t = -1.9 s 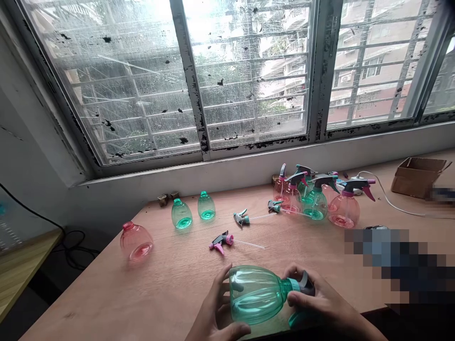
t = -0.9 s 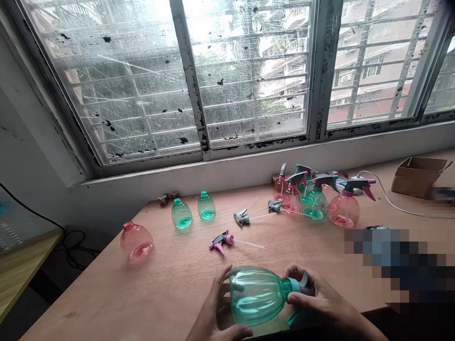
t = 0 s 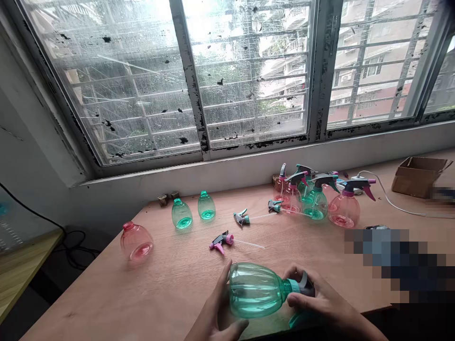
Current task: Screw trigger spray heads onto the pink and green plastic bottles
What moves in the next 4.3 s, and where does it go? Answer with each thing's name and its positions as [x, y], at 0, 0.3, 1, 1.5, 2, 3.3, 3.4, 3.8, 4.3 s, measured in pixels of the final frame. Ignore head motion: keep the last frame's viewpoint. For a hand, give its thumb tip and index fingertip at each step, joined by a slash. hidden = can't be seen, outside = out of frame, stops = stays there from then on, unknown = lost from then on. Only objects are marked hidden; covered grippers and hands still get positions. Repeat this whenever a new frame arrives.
left hand: [247, 322]/[232, 261] [244, 322]/[233, 265] [246, 326]/[231, 263] [245, 327]/[234, 268] [247, 323]/[231, 262] [246, 328]/[232, 263] [246, 330]/[232, 265] [245, 326]/[233, 264] [246, 332]/[235, 266]

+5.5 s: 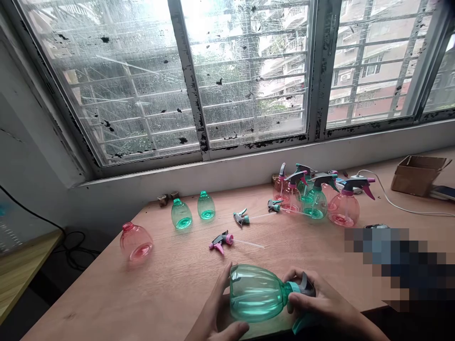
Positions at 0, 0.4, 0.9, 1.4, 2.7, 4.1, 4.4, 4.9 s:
green spray bottle with trigger head: [261, 293] [260, 294] [261, 290] [261, 294] [260, 281] [261, 281] [262, 288] [261, 282]
left hand: [243, 324]/[233, 265] [240, 328]/[232, 265] [238, 317]/[238, 285] [225, 297]/[232, 275] [236, 309]/[232, 269] [229, 302]/[232, 276] [231, 301]/[235, 283] [234, 304]/[233, 267]
right hand: [288, 297]/[286, 290] [288, 298]/[286, 291] [288, 293]/[285, 286] [288, 290]/[285, 285] stops

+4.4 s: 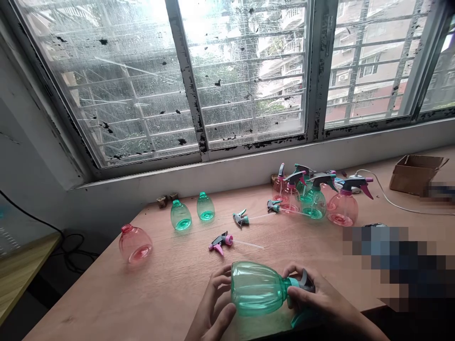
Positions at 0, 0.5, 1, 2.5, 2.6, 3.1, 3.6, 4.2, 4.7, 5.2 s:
green spray bottle with trigger head: [262, 289] [261, 283] [262, 290] [261, 290] [262, 291] [263, 297] [262, 296] [263, 291] [262, 300] [264, 300]
left hand: [231, 303]/[235, 284] [234, 305]/[233, 268] [232, 309]/[232, 275] [238, 313]/[233, 266] [239, 316]/[232, 266] [241, 324]/[233, 279] [234, 323]/[234, 267] [242, 323]/[232, 269] [238, 321]/[238, 272] [242, 338]/[237, 270]
right hand: [287, 288]/[285, 283] [288, 288]/[285, 282] [288, 288]/[285, 282] [288, 293]/[288, 289] [288, 294]/[287, 289] [287, 295]/[285, 287] [288, 298]/[286, 288] [287, 292]/[285, 285] [288, 300]/[285, 288] [288, 298]/[285, 287]

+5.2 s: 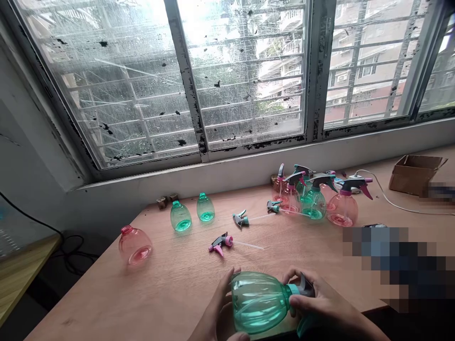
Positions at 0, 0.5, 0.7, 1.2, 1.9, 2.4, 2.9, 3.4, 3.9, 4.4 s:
left hand: [242, 339]/[237, 271] outside/[231, 267] [248, 340]/[236, 266] outside/[236, 269] [249, 340]/[235, 268] outside/[235, 269] outside/[235, 270] [249, 340]/[236, 270] [236, 326]/[236, 271] [236, 340]/[235, 269]
right hand: [289, 299]/[285, 288] [289, 300]/[287, 291] [289, 298]/[288, 292] [288, 301]/[286, 289] [290, 308]/[285, 290] [290, 306]/[284, 290] stops

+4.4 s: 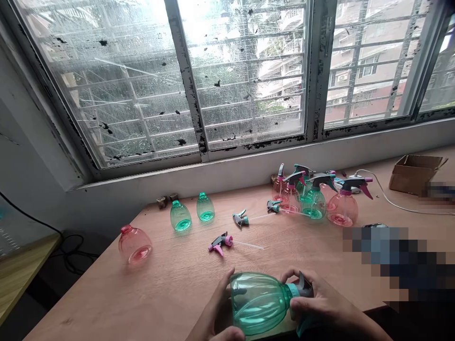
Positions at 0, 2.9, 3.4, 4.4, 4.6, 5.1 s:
green spray bottle with trigger head: [263, 302] [249, 303] [263, 273] [312, 209] [312, 208] [314, 212]
left hand: [236, 339]/[235, 269] [242, 327]/[229, 267] [243, 321]/[248, 285] [242, 320]/[247, 289] [242, 320]/[247, 290] [188, 208]/[180, 197]
right hand: [289, 304]/[283, 287] outside/[276, 293] [278, 297]/[274, 258] [318, 216]/[323, 197] [315, 217]/[324, 196] [269, 214]/[267, 212]

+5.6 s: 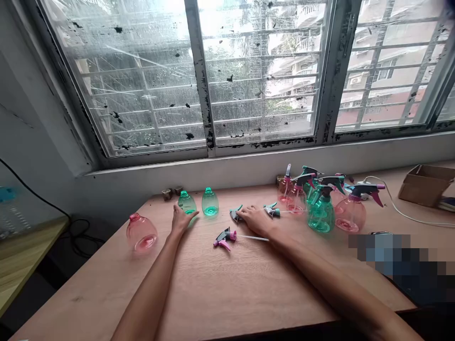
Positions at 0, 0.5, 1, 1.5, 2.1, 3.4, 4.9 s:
green plastic bottle: [187, 205] [192, 201] [227, 215] [226, 216] [233, 219] stops
green and grey trigger spray head: [237, 215] [267, 186] [275, 193] [275, 194] [258, 214] stops
left hand: [191, 206]/[187, 200] [195, 204]/[186, 194] [229, 225]/[223, 206] [226, 223]/[224, 208] [230, 227]/[228, 208] [229, 227]/[224, 209] [224, 222]/[224, 211]
right hand: [239, 220]/[237, 214] [260, 193]/[258, 194] [270, 192]/[267, 199] [268, 195]/[266, 199] [247, 218]/[249, 212] [248, 220]/[251, 221] [247, 221]/[251, 221]

